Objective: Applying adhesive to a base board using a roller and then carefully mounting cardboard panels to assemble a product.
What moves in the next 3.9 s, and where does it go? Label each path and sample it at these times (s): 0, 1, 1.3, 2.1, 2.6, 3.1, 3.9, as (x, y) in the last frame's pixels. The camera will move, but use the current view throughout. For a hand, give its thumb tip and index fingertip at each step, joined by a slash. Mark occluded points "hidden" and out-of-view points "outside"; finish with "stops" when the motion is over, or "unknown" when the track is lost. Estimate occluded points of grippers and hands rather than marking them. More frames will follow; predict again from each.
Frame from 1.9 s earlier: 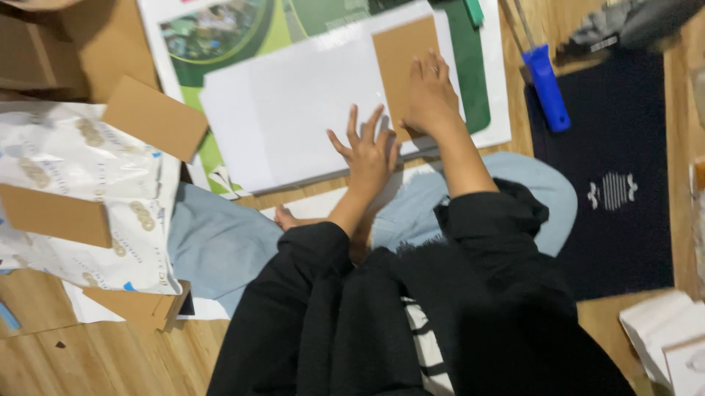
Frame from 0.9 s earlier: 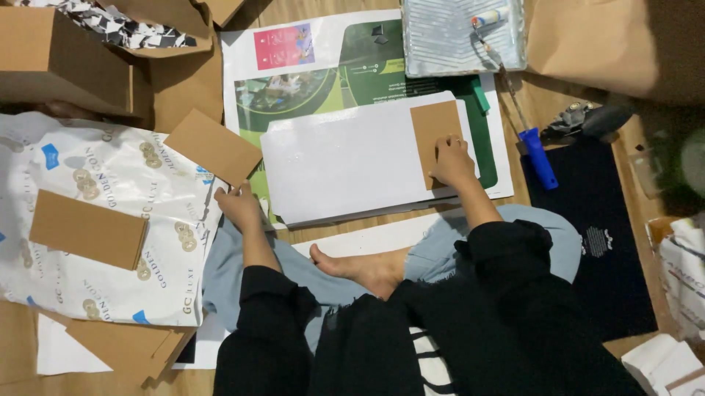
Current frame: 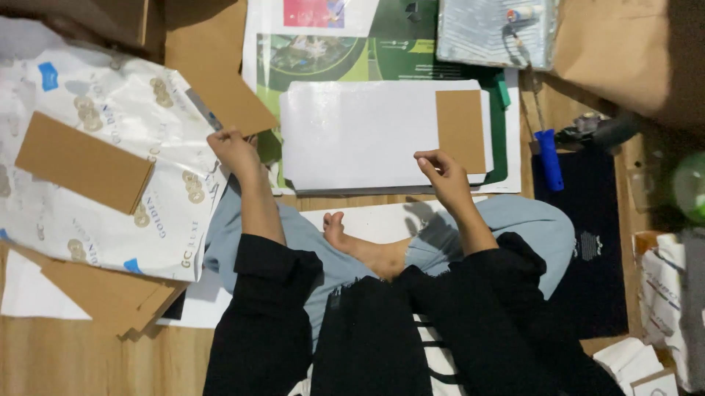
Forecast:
narrow brown cardboard panel: (229, 103) (321, 129) (323, 117) (313, 129) stops
left hand: (234, 130)/(230, 133) (319, 127)/(330, 125) (302, 120)/(302, 117) (302, 132)/(287, 118) (299, 130)/(290, 123) stops
right hand: (419, 160)/(417, 157) (336, 177)/(326, 174) (359, 144)/(348, 150) (335, 177)/(337, 155) (339, 175)/(339, 150) stops

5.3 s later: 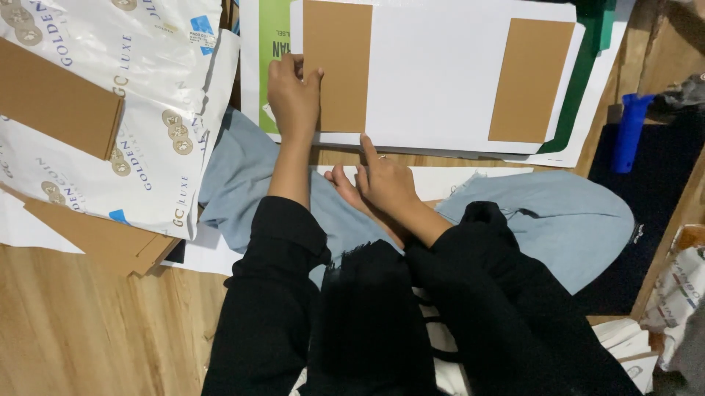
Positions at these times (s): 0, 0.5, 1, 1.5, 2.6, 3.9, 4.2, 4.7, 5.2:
narrow brown cardboard panel: hidden hidden hidden hidden outside (370, 186) (367, 187) (374, 186) (376, 189)
left hand: (316, 71)/(306, 65) (317, 72)/(307, 68) (224, 103)/(193, 80) (100, 252)/(96, 251) outside (313, 88)/(297, 64) (314, 88)/(299, 62) (314, 91)/(298, 68) (369, 31)/outside
right hand: (359, 168)/(365, 136) (359, 168)/(366, 136) (353, 169)/(359, 138) (354, 167)/(361, 138) (460, 143)/(455, 132) (361, 143)/(367, 127) (359, 146)/(366, 126) (365, 142)/(367, 123) (368, 146)/(365, 124)

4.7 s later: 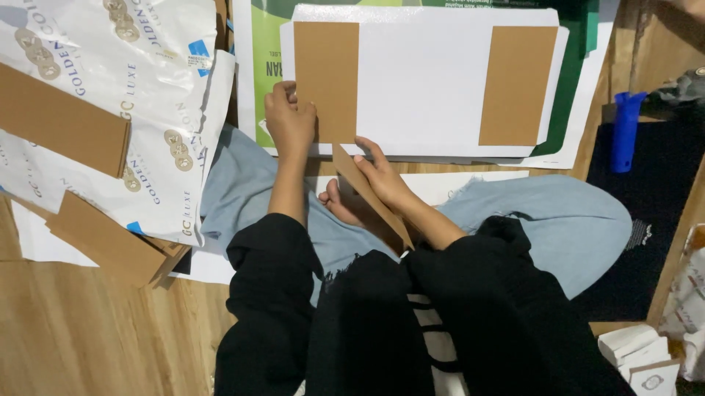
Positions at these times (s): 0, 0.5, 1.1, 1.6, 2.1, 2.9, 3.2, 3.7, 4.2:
narrow brown cardboard panel: (369, 196) (371, 199) (372, 200) (396, 187) (573, 163) (507, 142) (486, 141) (114, 18) (114, 18)
left hand: (308, 107)/(293, 86) (358, 48)/(324, 11) (355, 47)/(320, 11) (351, 41)/(311, 10) (343, 143)/(334, 107) (368, 147)/(356, 115) (443, 186)/(435, 174) (105, 203)/(85, 200) (126, 296)/(134, 280)
right hand: (355, 153)/(358, 135) (359, 157)/(357, 136) (361, 155)/(357, 136) (378, 137)/(369, 126) (542, 147)/(521, 106) (486, 111)/(461, 100) (464, 116)/(434, 107) (458, 129)/(425, 129) (456, 127)/(435, 131)

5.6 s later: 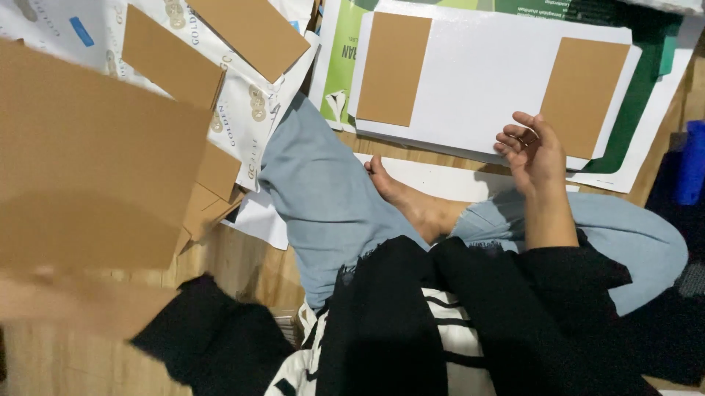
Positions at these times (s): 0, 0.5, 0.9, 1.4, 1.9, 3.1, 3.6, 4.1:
square brown cardboard panel: (99, 160) (238, 63) (239, 61) (218, 29) (460, 149) (484, 83) stops
stack of square cardboard panels: (99, 160) (241, 66) stops
left hand: outside (202, 106)/(141, 99) (288, 103)/(254, 62) (193, 78)/(190, 37) (407, 110)/(410, 96) (413, 112)/(418, 88) stops
right hand: (540, 117)/(517, 115) (527, 117)/(509, 120) (525, 119)/(510, 121) (538, 119)/(519, 115) (520, 144)/(524, 118) (541, 105)/(559, 83) (540, 104)/(557, 83) (529, 107)/(550, 87)

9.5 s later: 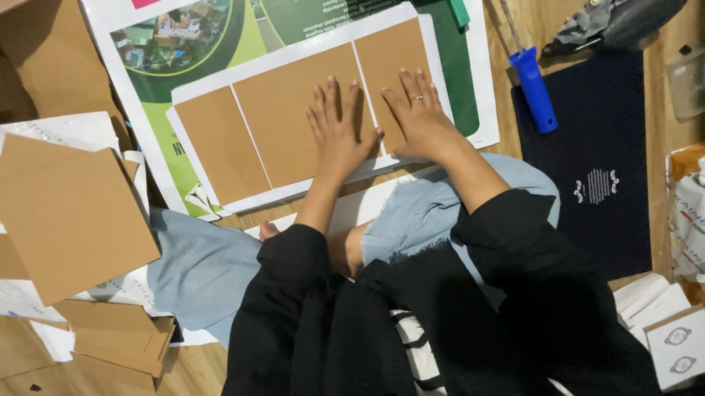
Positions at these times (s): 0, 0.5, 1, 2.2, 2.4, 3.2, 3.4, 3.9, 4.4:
left hand: (382, 128)/(355, 84) (388, 132)/(358, 85) (388, 132)/(357, 85) (387, 133)/(358, 86) (387, 132)/(358, 86) (378, 144)/(358, 85) stops

